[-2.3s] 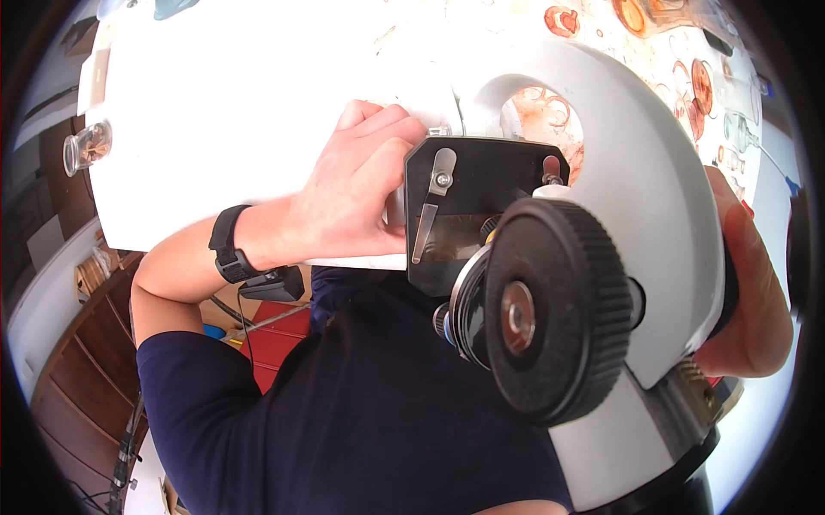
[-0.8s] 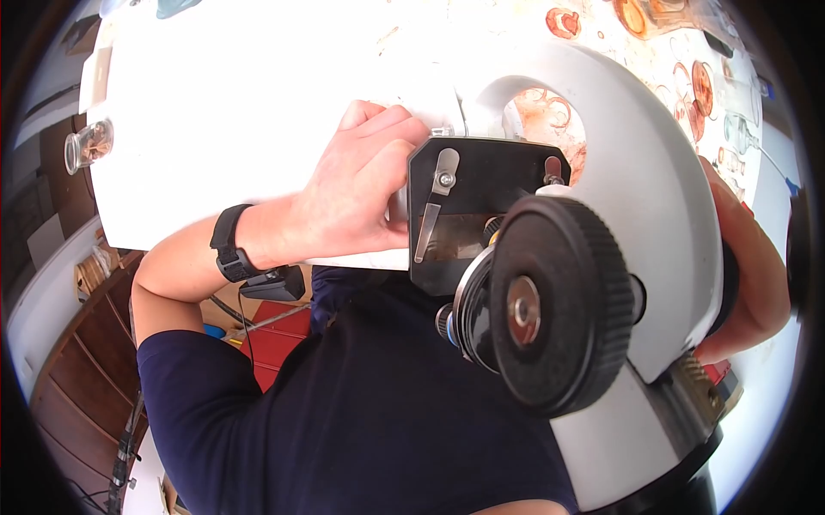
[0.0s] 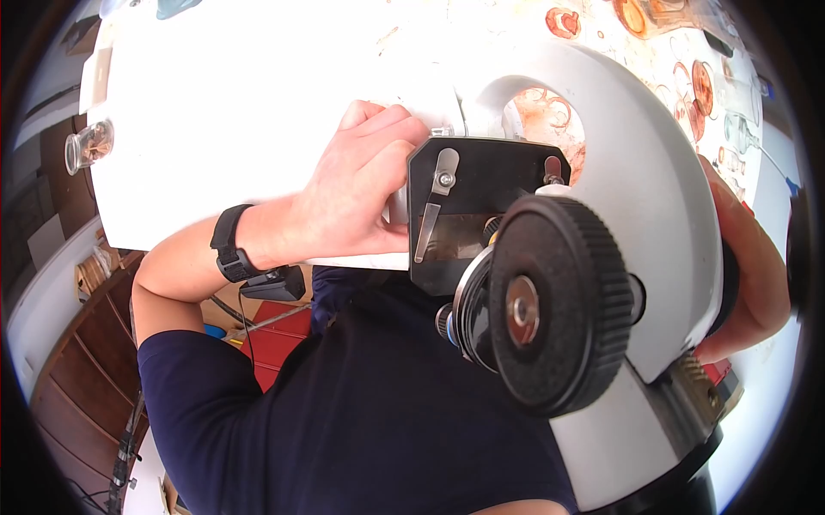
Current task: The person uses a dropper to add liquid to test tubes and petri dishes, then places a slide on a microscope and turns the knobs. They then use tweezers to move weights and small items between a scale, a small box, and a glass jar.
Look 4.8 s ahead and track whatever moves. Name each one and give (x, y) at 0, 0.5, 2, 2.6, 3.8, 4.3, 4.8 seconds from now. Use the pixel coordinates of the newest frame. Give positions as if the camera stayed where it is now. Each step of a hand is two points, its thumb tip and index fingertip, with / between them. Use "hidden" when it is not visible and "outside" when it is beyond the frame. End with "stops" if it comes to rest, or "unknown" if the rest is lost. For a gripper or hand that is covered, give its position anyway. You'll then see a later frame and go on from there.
right hand: (726, 153)/(646, 124) (723, 152)/(643, 121) (724, 151)/(641, 110) (718, 150)/(638, 107) unknown

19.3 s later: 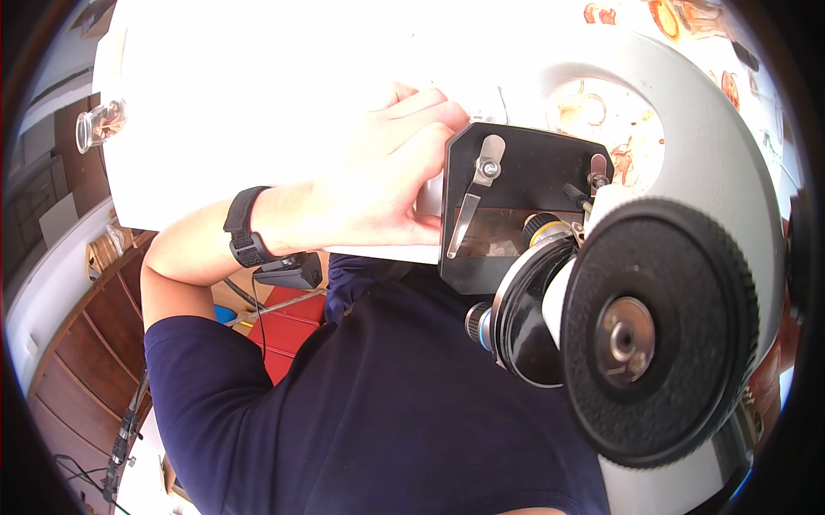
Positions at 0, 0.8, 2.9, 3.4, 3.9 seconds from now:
left hand: (470, 219)/(433, 174) (475, 220)/(434, 174) (473, 218)/(433, 173) (471, 219)/(434, 171) (464, 222)/(466, 152)

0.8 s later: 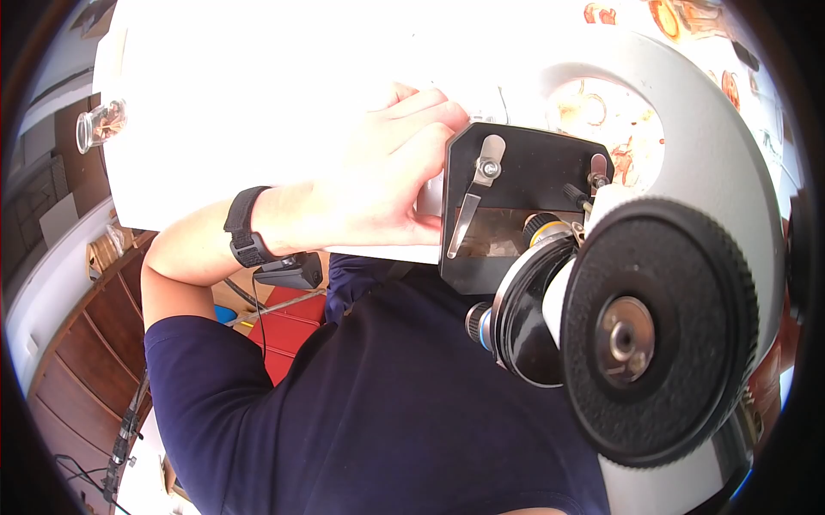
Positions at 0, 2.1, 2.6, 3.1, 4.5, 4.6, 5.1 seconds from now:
black microscope focus knob: hidden hidden hidden (742, 300) (695, 77) stops
left hand: (476, 220)/(435, 174) (474, 218)/(434, 173) (472, 219)/(435, 171) (464, 222)/(467, 152) (463, 206)/(483, 109) (453, 189)/(470, 100) (434, 224)/(421, 151)

